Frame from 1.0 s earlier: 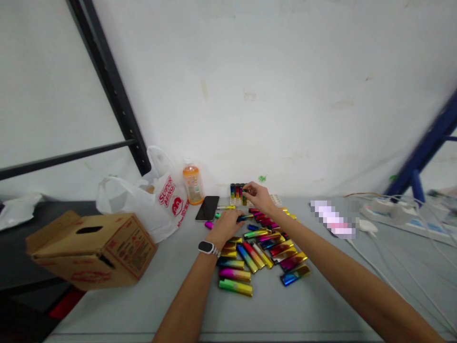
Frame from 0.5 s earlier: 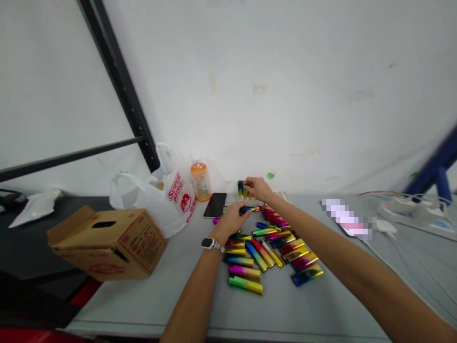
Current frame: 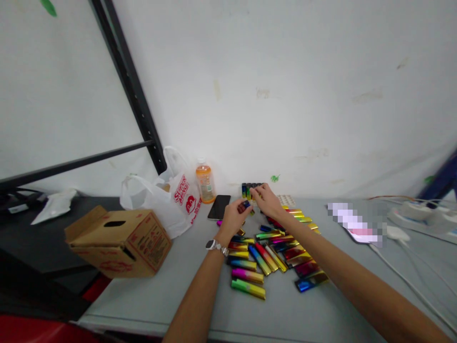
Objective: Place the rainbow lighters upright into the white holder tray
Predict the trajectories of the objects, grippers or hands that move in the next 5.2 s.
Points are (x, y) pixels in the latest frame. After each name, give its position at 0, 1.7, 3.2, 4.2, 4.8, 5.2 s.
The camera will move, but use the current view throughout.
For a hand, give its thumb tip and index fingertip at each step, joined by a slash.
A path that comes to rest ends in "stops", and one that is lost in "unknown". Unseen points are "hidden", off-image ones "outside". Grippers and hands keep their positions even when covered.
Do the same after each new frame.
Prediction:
blue-gold rainbow lighter: (246, 204) (274, 211) (245, 191) hidden hidden hidden
green-gold rainbow lighter: hidden (250, 222) (248, 213) hidden (275, 214) (271, 208)
left hand: (253, 207)/(250, 210) (253, 228)/(254, 222) (248, 216)/(248, 213) (255, 208)/(256, 208) (247, 213)/(248, 207) (247, 219)/(253, 215)
right hand: (251, 190)/(251, 193) (276, 198)/(268, 215) (244, 192)/(244, 183) unknown

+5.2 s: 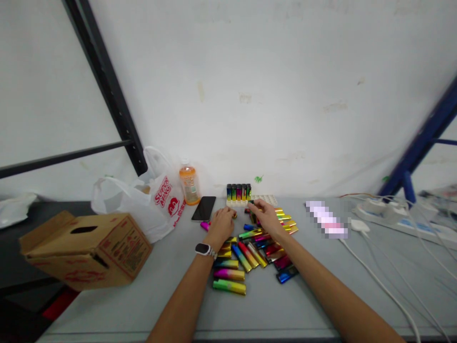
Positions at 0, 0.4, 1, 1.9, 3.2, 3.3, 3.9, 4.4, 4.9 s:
green-gold rainbow lighter: (253, 208) (254, 195) (248, 193) hidden hidden hidden hidden hidden hidden
gold rainbow lighter: (233, 215) (241, 222) (236, 204) (255, 213) (257, 206) (257, 206) (249, 197) (242, 194) (243, 194)
red-gold rainbow lighter: hidden hidden hidden hidden (246, 217) (246, 217) (239, 218) (237, 218) (232, 211)
left hand: (230, 220)/(237, 216) (238, 226)/(246, 225) (240, 206)/(235, 204) (246, 212)/(245, 219) (244, 219)/(251, 214) (243, 220)/(248, 215) (234, 223)/(239, 218) (234, 222)/(235, 222) (237, 209)/(235, 212)
right hand: (250, 203)/(252, 208) (252, 194)/(251, 191) (249, 194)/(247, 187) (253, 203)/(258, 217) (251, 204)/(254, 208) (251, 204)/(251, 207) (245, 196)/(243, 187) (241, 193)/(239, 194) (242, 194)/(240, 190)

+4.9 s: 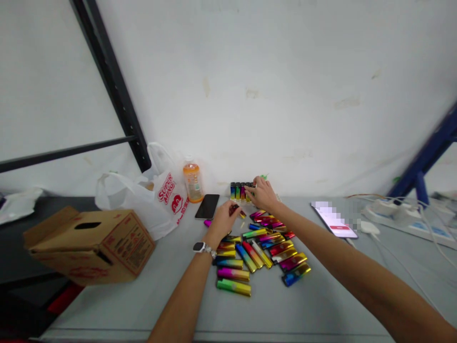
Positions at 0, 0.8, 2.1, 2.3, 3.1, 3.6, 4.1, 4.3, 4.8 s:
red-gold rainbow lighter: (237, 210) hidden (245, 192) (243, 193) hidden hidden hidden hidden hidden
red-gold rainbow lighter: hidden hidden (235, 223) (236, 222) (241, 207) (255, 213) (263, 213) (264, 213) (260, 212)
magenta-gold rainbow lighter: (208, 223) (208, 223) hidden hidden hidden hidden (233, 222) (234, 223) (237, 222)
left hand: (242, 208)/(239, 210) (236, 207)/(243, 211) (237, 224)/(236, 219) (241, 226)/(238, 219) (246, 215)/(243, 199) (259, 228)/(256, 196) (238, 216)/(238, 217) (240, 222)/(238, 218) (243, 232)/(239, 218)

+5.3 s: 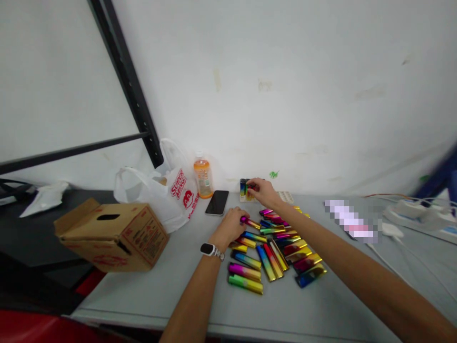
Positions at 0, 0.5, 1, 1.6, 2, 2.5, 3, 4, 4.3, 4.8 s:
magenta-gold rainbow lighter: (249, 222) (249, 220) (246, 203) (258, 198) (259, 198) (259, 198) (260, 197) (248, 187) (247, 188) (250, 185)
blue-gold rainbow lighter: (253, 237) (253, 237) (253, 237) (253, 237) (253, 237) (253, 237) (253, 237) (258, 238) (255, 233) (245, 206)
left hand: (242, 225)/(249, 219) (247, 226)/(245, 222) (250, 204)/(247, 206) (260, 198)/(255, 199) (249, 198)/(249, 200) (254, 201)/(254, 198) (254, 200)/(253, 197) (260, 235)/(257, 232) (259, 237)/(254, 231) (254, 205)/(249, 205)
right hand: (250, 191)/(246, 187) (245, 188)/(241, 185) (247, 186)/(245, 186) (255, 186)/(252, 207) (253, 190)/(257, 206) (253, 189)/(258, 205) (254, 185)/(257, 205) (244, 188)/(241, 185) (243, 188)/(242, 187) (249, 185)/(246, 186)

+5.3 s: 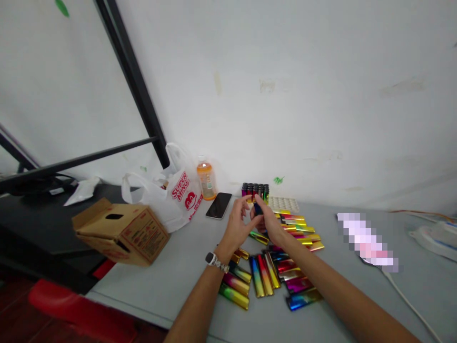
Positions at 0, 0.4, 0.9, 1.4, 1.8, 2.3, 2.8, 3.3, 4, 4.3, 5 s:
blue-gold rainbow lighter: (257, 209) (262, 212) (263, 212) (252, 211) (245, 196) stops
green-gold rainbow lighter: (258, 237) (256, 236) (256, 235) (248, 231) (237, 221) (235, 215) (245, 216) (275, 227) (275, 227) (272, 226) (245, 200)
blue-gold rainbow lighter: hidden hidden hidden (266, 235) (266, 235) (266, 235) (266, 235) (266, 235) (262, 234) (259, 238) (243, 225)
left hand: (259, 215)/(254, 204) (256, 237)/(255, 230) (252, 237)/(256, 232) (249, 236)/(246, 232) (244, 220)/(243, 221) (243, 213)/(244, 210) (248, 214)/(242, 207) (252, 218)/(251, 220) (261, 239)/(271, 234) (261, 242)/(267, 238) (248, 228)/(246, 227)
right hand: (256, 195)/(255, 217) (262, 200)/(263, 218) (263, 200)/(262, 216) (248, 206)/(251, 208) (243, 197)/(241, 193) (244, 197)/(242, 193) (245, 210)/(243, 218) (266, 215)/(269, 229) (267, 217)/(269, 224) (263, 217)/(262, 215) (247, 197)/(243, 192)

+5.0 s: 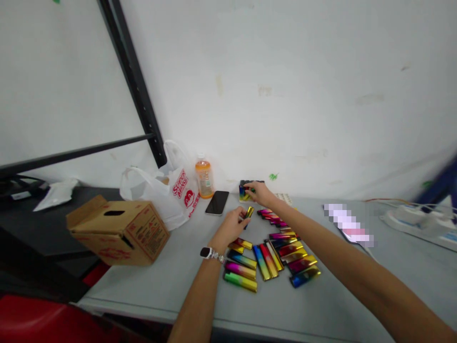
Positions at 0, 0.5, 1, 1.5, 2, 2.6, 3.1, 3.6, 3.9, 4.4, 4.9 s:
green-gold rainbow lighter: (247, 192) (245, 191) (255, 202) (254, 209) (250, 192) (246, 192) (247, 191) stops
blue-gold rainbow lighter: (247, 215) (247, 217) (247, 215) (244, 214) (242, 214) (243, 213) (240, 206) (263, 211) (274, 211) stops
left hand: (251, 219)/(249, 219) (250, 220)/(248, 220) (249, 219)/(248, 219) (246, 218)/(244, 218) (244, 218)/(243, 217) (243, 219)/(244, 214) (243, 208)/(242, 207) (266, 212)/(262, 209) (259, 217)/(262, 211) (262, 224)/(269, 213) (264, 226)/(269, 217)
right hand: (246, 191)/(243, 188) (244, 192)/(240, 190) (250, 200)/(250, 196) (252, 205)/(252, 198) (250, 192)/(249, 191) (246, 189)/(244, 188) (247, 191)/(245, 189) (265, 200)/(257, 219) (263, 207)/(266, 221) (267, 208)/(267, 219) (267, 207)/(266, 217)

